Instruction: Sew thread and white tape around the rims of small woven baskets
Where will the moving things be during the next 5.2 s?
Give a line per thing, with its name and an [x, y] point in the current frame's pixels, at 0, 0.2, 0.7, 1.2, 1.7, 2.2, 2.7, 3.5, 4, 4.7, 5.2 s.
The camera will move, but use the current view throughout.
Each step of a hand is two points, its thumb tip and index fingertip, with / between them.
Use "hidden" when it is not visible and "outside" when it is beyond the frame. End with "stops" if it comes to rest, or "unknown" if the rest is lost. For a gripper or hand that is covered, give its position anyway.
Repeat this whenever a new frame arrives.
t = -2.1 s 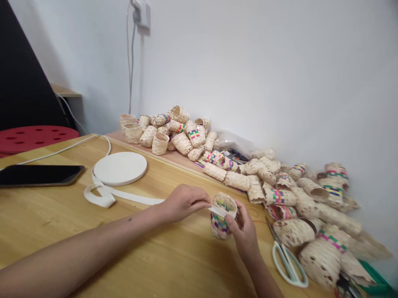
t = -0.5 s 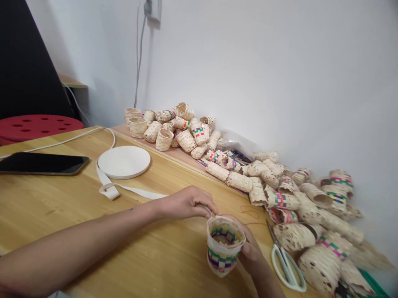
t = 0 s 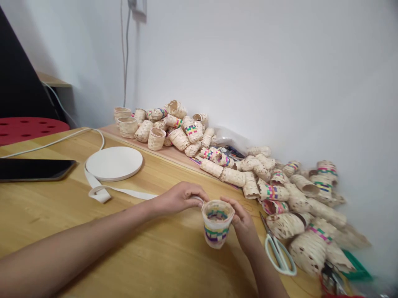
small woven basket with colored bands: [217, 224] [216, 217] [211, 213] [213, 208] [213, 210] [213, 210] [213, 209] [222, 204] stops
white-handled scissors: [277, 248] [277, 248] [277, 248] [277, 248] [277, 248] [277, 248] [277, 248] [277, 248] [275, 250] outside outside
strip of white tape: [216, 223] [215, 219] [211, 213] [206, 210] [207, 209] [206, 207] [206, 208] [215, 207] [218, 210] [216, 210] [219, 204]
left hand: [208, 206]/[209, 207] [207, 204]/[208, 204] [210, 212]/[207, 212] [209, 213]/[207, 214] [209, 208]/[208, 210] [205, 206]/[207, 209] [204, 206]/[205, 210] [203, 204]/[200, 209] [204, 206]/[202, 209] [205, 206]/[201, 209] [208, 201]/[201, 202]
right hand: [231, 215]/[219, 200] [230, 205]/[228, 199] [228, 205]/[216, 198] [210, 215]/[214, 195] [213, 214]/[215, 196] [213, 214]/[215, 197] [213, 214]/[215, 196] [255, 198]/[252, 192] [278, 260]/[275, 250] outside/[311, 269] outside/[262, 287]

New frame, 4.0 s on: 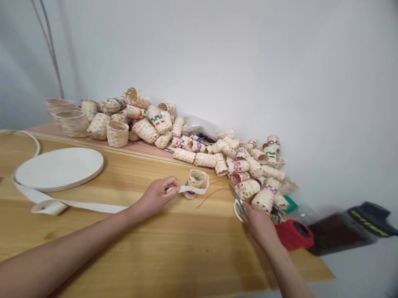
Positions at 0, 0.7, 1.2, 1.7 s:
white-handled scissors: [240, 208] [274, 227] [241, 248] [195, 235]
right hand: [244, 215]/[241, 209] [280, 231]/[263, 213] [265, 271]/[229, 235] [193, 238]/[190, 231]

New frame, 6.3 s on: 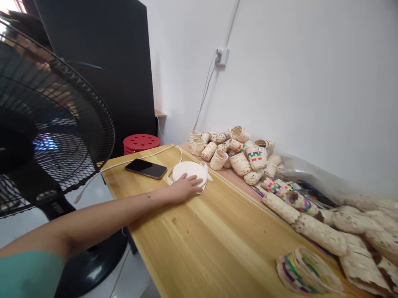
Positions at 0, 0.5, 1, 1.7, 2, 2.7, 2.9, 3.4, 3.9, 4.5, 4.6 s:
small woven basket with colored bands: [307, 272] [307, 272] [307, 272] [307, 272] [307, 272] [307, 272] [309, 274] [289, 269] [290, 281] [284, 275] [286, 276]
flat roll of white tape: [189, 174] [200, 169] stops
strip of white tape: hidden hidden hidden [290, 270] [313, 286] outside outside [330, 291] hidden hidden hidden
left hand: [196, 196]/[203, 192] [233, 205]/[238, 190] [301, 266]/[301, 283] [267, 229]/[256, 238] [272, 246]/[260, 248] outside [322, 290]/[325, 277] [317, 268]/[309, 255] [314, 269]/[317, 261] outside/[310, 257] outside/[313, 259]

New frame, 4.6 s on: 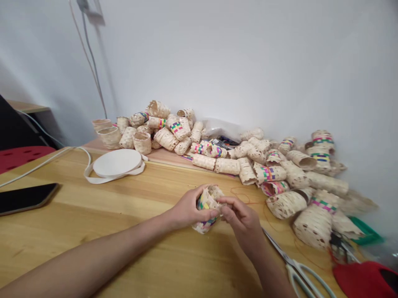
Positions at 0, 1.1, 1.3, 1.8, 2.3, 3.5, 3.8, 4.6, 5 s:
small woven basket with colored bands: [208, 209] [211, 201] [211, 201] [210, 203] [210, 203] [205, 199] [206, 199] [208, 201] [209, 207]
left hand: [218, 215]/[216, 188] [216, 217]/[216, 185] [216, 216]/[216, 185] [217, 218]/[216, 185] [217, 216]/[214, 184] [213, 196]/[207, 177] [213, 195]/[206, 177] [215, 207]/[209, 178] [213, 209]/[213, 185]
right hand: [221, 207]/[216, 202] [219, 212]/[217, 211] [220, 211]/[218, 218] [220, 212]/[219, 218] [222, 209]/[220, 212] [237, 205]/[228, 192] [235, 206]/[224, 194] [223, 207]/[222, 214] [225, 206]/[227, 218]

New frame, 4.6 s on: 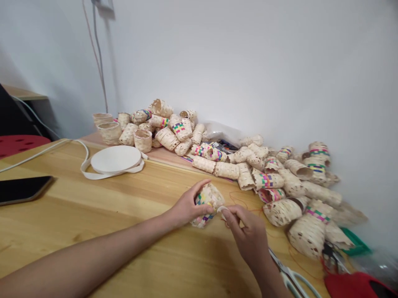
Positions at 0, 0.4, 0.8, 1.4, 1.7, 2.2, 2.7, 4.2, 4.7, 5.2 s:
small woven basket with colored bands: [207, 204] [209, 210] [212, 209] [212, 210] [212, 210] [210, 214] [210, 218] [220, 231] [214, 210] [217, 205]
strip of white tape: [222, 210] [224, 210] [223, 210] [220, 211] [220, 212] [218, 209] [217, 211] [229, 201] [227, 202] [221, 208]
left hand: [215, 211]/[210, 181] [215, 213]/[214, 188] [215, 213]/[218, 189] [220, 217]/[214, 188] [219, 214]/[216, 187] [213, 208]/[217, 187] [209, 208]/[221, 197] [221, 255]/[228, 210] [219, 228]/[223, 197] [221, 220]/[219, 190]
right hand: [224, 212]/[222, 218] [226, 211]/[227, 223] [224, 212]/[227, 224] [221, 213]/[223, 224] [223, 216]/[222, 223] [227, 213]/[224, 215] [233, 209]/[233, 216] [233, 206]/[221, 192] [228, 226]/[217, 205] [220, 247]/[213, 235]

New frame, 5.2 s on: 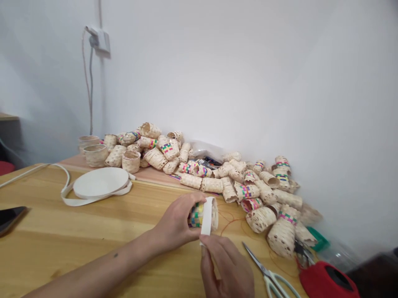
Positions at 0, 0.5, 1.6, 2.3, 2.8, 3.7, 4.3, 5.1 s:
small woven basket with colored bands: [203, 215] [203, 215] [202, 214] [203, 217] [202, 224] [206, 228] [207, 223] [208, 229]
strip of white tape: [207, 217] [205, 222] [202, 220] [206, 219] [207, 221] [208, 223] [207, 224] [208, 228]
left hand: [208, 228]/[205, 201] [204, 226]/[205, 203] [206, 228]/[205, 200] [207, 229]/[204, 203] [210, 235]/[205, 208] [211, 232]/[207, 209] [208, 235]/[206, 207] [209, 242]/[209, 210]
right hand: [207, 252]/[201, 240] [206, 244]/[204, 235] [206, 240]/[208, 225] [214, 232]/[218, 215] [215, 231]/[212, 217] [216, 233]/[218, 219] [226, 241]/[221, 239] [221, 237]/[216, 241]

